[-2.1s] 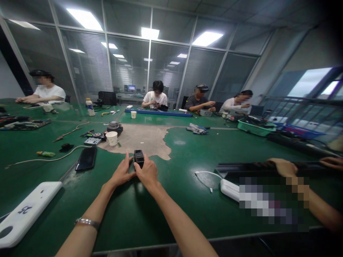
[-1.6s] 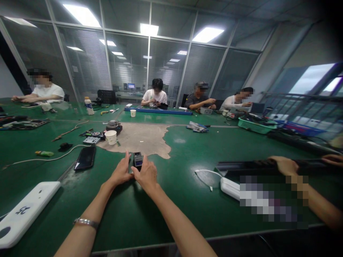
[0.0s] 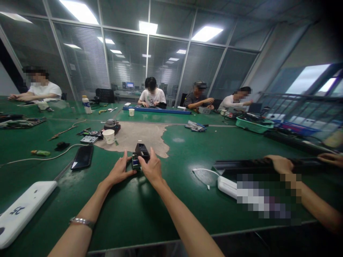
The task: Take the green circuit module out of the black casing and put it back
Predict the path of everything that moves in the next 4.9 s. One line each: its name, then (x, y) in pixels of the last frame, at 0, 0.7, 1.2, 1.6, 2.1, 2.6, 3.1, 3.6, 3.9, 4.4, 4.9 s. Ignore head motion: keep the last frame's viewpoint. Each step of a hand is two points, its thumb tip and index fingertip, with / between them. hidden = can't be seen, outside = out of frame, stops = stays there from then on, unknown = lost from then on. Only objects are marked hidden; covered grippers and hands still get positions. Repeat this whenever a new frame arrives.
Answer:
black plastic casing: (142, 152) (135, 158) (135, 159) (146, 149) (159, 159) (159, 159) (139, 154) (135, 160) (135, 159) (156, 153) (159, 160)
right hand: (141, 157)/(151, 147) (133, 165)/(143, 152) (132, 165)/(143, 153) (145, 154)/(155, 143) (158, 164)/(167, 154) (158, 165)/(167, 154) (137, 158)/(147, 148) (133, 168)/(141, 155) (132, 166)/(142, 154) (154, 158)/(163, 148) (157, 166)/(168, 155)

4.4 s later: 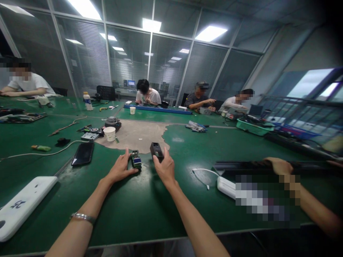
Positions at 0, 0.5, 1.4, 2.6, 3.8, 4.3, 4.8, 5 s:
black plastic casing: (157, 151) (160, 158) (139, 152) (146, 148) (159, 158) (138, 153) (136, 157) (136, 158)
right hand: (155, 156)/(164, 147) (158, 165)/(169, 154) (138, 157)/(148, 147) (145, 155)/(156, 144) (158, 163)/(166, 154) (136, 157)/(147, 148) (133, 167)/(142, 154) (134, 165)/(144, 153)

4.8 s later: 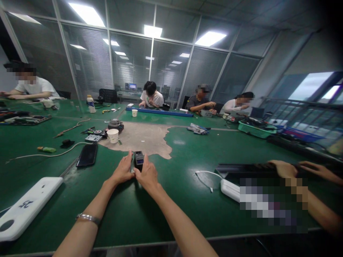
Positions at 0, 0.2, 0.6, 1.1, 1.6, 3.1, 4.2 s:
black plastic casing: (139, 159) (140, 160) (141, 154) (163, 158) (162, 160) (139, 158) (162, 160)
right hand: (137, 168)/(146, 155) (138, 167)/(147, 155) (139, 159)/(149, 149) (162, 163)/(172, 153) (161, 166)/(173, 156) (136, 166)/(146, 154) (159, 166)/(171, 156)

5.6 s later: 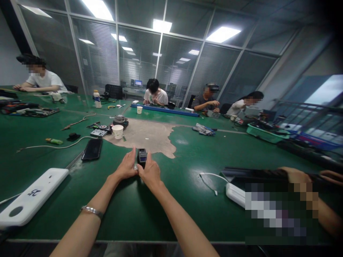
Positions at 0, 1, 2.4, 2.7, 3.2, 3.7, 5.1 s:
black plastic casing: (142, 156) (166, 158) (145, 152) (143, 156) (145, 150) (168, 157) (142, 153)
green circuit module: hidden (143, 159) hidden hidden hidden (143, 159) (135, 161)
right hand: (140, 165)/(150, 152) (164, 164)/(174, 154) (142, 156)/(154, 145) (140, 164)/(151, 152) (143, 156)/(154, 145) (167, 163)/(176, 153) (140, 156)/(151, 147)

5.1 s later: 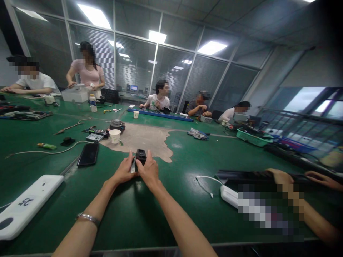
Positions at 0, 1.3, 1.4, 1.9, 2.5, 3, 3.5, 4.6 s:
black plastic casing: (141, 157) (155, 151) (163, 154) (165, 162) (160, 158) (143, 157) (140, 161) (166, 162)
green circuit module: (133, 166) (140, 163) (141, 163) (141, 164) (140, 163) (137, 165) hidden (141, 164)
right hand: (139, 161)/(149, 151) (153, 158)/(164, 147) (161, 161)/(170, 150) (163, 170)/(172, 159) (160, 163)/(168, 154) (142, 161)/(152, 151) (138, 170)/(148, 157) (166, 168)/(174, 158)

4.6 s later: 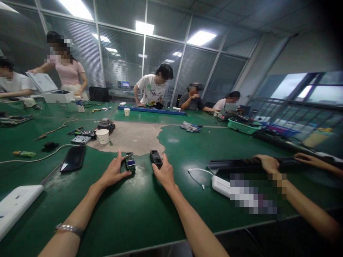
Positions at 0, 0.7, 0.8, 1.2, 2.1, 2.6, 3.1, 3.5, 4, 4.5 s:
black plastic casing: (156, 158) (147, 154) (139, 154) (128, 156) (133, 152) (156, 159) (156, 159) (138, 154) (127, 156) (128, 161)
right hand: (155, 165)/(164, 154) (146, 160)/(156, 149) (139, 159)/(149, 148) (126, 161)/(137, 149) (131, 159)/(143, 146) (155, 164)/(163, 153) (155, 166)/(162, 154) (137, 160)/(147, 148) (125, 163)/(136, 150) (123, 171)/(135, 156)

